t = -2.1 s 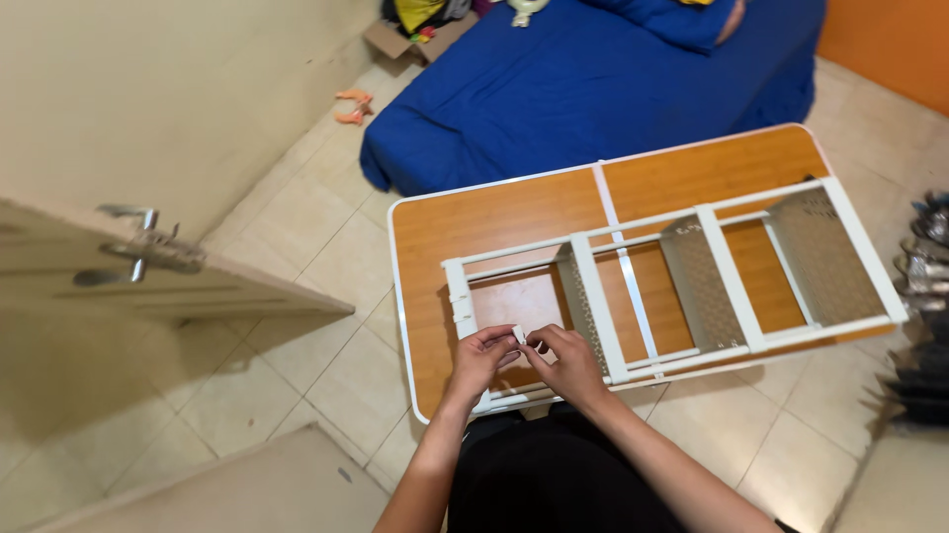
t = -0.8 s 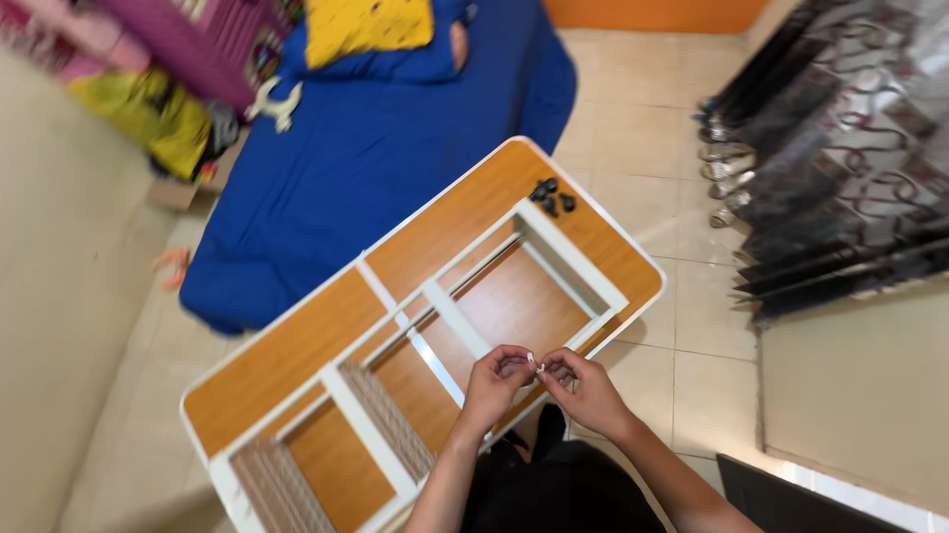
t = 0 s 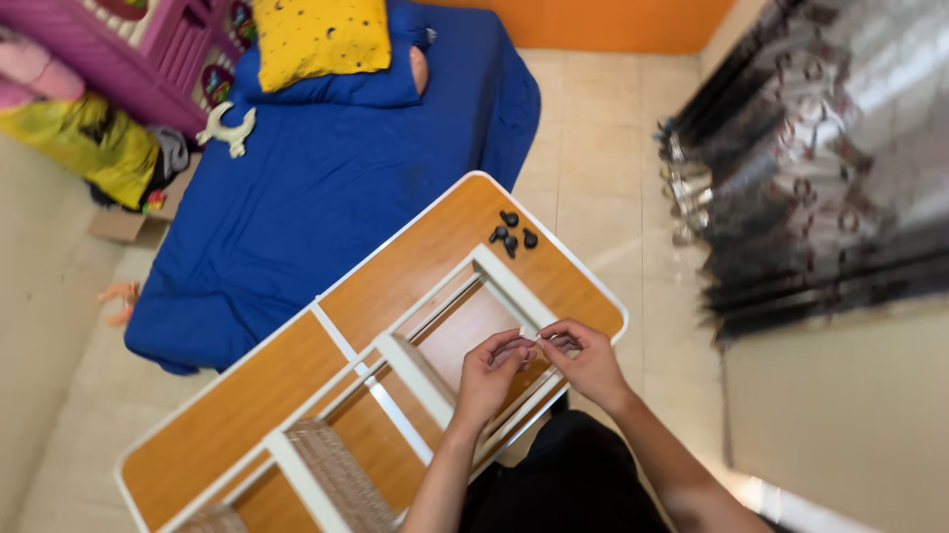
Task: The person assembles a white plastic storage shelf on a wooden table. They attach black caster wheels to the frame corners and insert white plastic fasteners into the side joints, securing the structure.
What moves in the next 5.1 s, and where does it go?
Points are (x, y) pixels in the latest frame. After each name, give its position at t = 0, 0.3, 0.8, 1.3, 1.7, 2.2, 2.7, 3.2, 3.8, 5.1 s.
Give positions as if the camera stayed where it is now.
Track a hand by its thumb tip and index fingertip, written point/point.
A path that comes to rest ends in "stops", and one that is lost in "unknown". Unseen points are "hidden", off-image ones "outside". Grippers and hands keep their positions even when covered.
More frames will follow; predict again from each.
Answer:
small white plastic clip: (534, 341) (542, 288) (544, 271) (542, 273) (546, 274) (550, 271) (550, 271) (550, 271) hidden hidden
left hand: (521, 350)/(524, 331) (538, 319)/(531, 301) (562, 296)/(549, 286) (555, 284)/(544, 284) (561, 302)/(537, 280) (526, 318)/(525, 308) (429, 518)/(423, 497) outside outside outside
right hand: (540, 345)/(541, 335) (554, 293)/(554, 289) (550, 275)/(552, 274) (549, 275)/(552, 275) (552, 278)/(554, 273) (557, 274)/(556, 283) (474, 425)/(473, 427) outside outside outside

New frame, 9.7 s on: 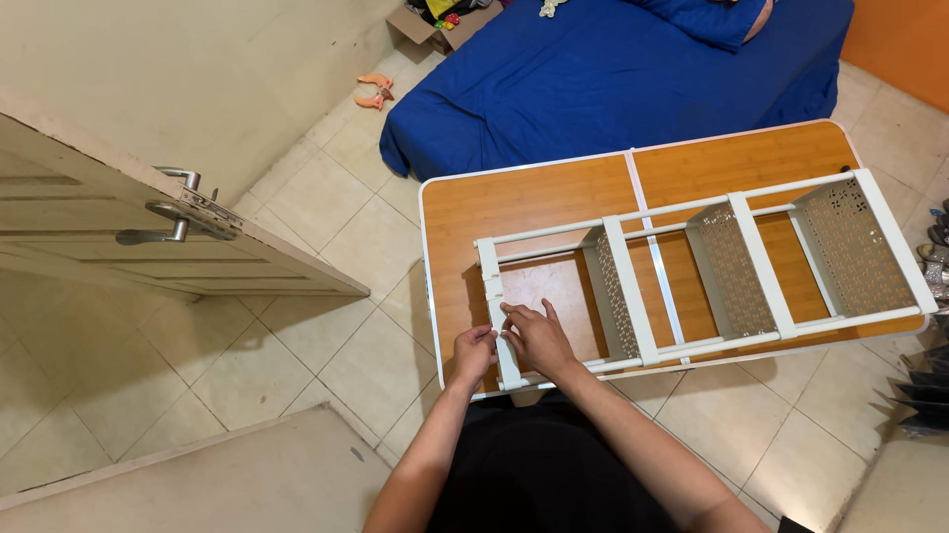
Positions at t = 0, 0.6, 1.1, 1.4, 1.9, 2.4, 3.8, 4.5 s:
small white plastic clip: (498, 332) (499, 332) (500, 333) (499, 333) (499, 333) (499, 335) (501, 326) (722, 377)
left hand: (495, 331)/(495, 327) (494, 331)/(496, 327) (494, 332)/(498, 329) (494, 332)/(500, 330) (494, 332)/(500, 329) (492, 333)/(496, 328) (495, 327)/(496, 322) (717, 382)/(722, 367)
right hand: (505, 335)/(509, 328) (507, 338)/(509, 332) (508, 337)/(508, 331) (507, 335)/(509, 332) (506, 336)/(506, 328) (505, 336)/(510, 336) (511, 338)/(511, 326) (733, 391)/(727, 376)

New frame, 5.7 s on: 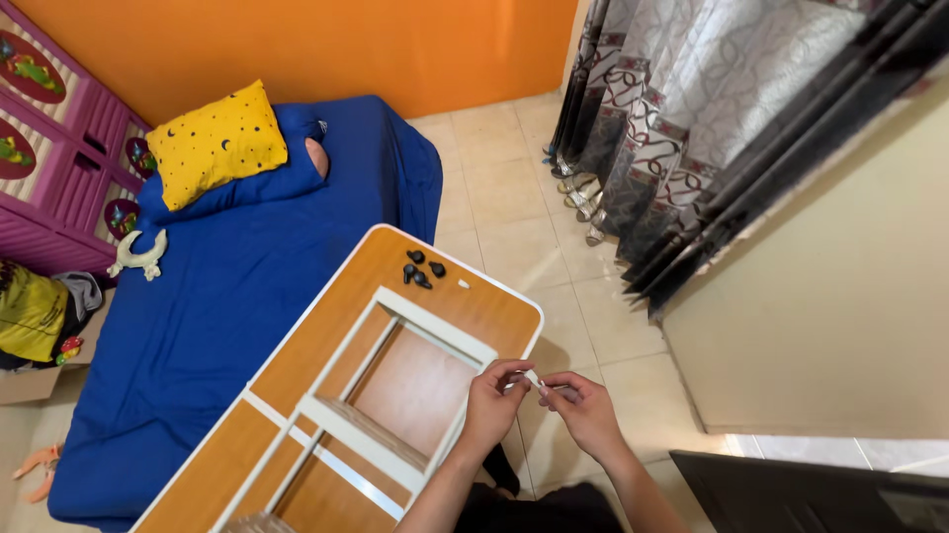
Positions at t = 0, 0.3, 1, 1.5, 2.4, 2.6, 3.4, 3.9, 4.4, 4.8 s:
small white plastic clip: (534, 378) (495, 319) (468, 293) (463, 290) (471, 293) (471, 293) (471, 287) (471, 287) hidden hidden
left hand: (526, 383)/(530, 366) (481, 325)/(485, 309) (464, 296)/(458, 295) (466, 295)/(470, 289) (478, 299)/(464, 291) (477, 294)/(461, 298) (443, 341)/(431, 331) (384, 512)/(365, 503) outside outside
right hand: (545, 391)/(542, 383) (503, 328)/(501, 323) (476, 289)/(472, 291) (480, 293)/(464, 294) (488, 296)/(468, 289) (494, 295)/(473, 289) (471, 289)/(458, 279) (404, 466)/(380, 461) outside outside

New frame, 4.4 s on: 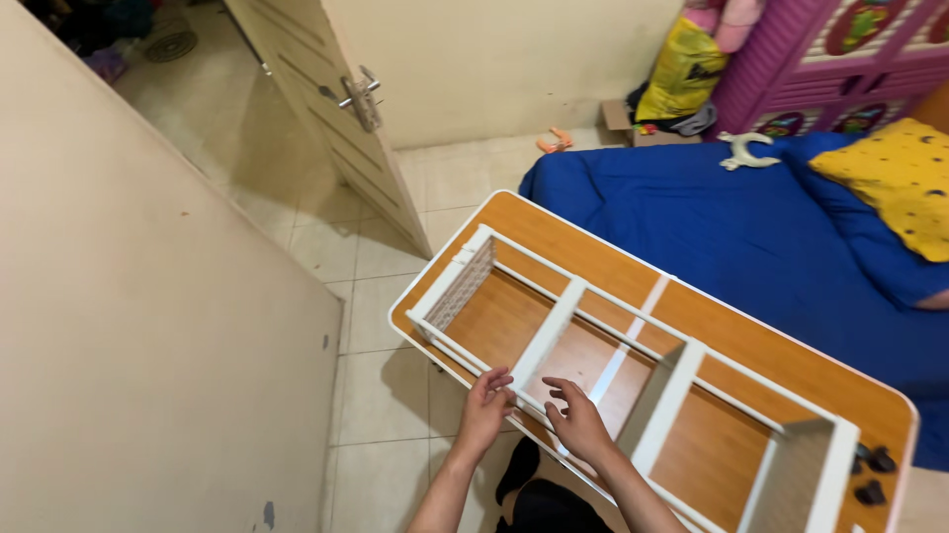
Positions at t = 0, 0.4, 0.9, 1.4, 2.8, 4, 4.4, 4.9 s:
left hand: (506, 392)/(507, 371) (482, 339)/(485, 323) (464, 278)/(465, 267) (467, 263)/(473, 259) (466, 260)/(480, 261) (465, 269)/(476, 265) stops
right hand: (548, 406)/(545, 381) (519, 358)/(516, 339) (499, 302)/(502, 287) (470, 267)/(482, 256) (459, 264)/(475, 252) (469, 260)/(471, 260) (468, 258)/(470, 256) (463, 252)/(469, 248)

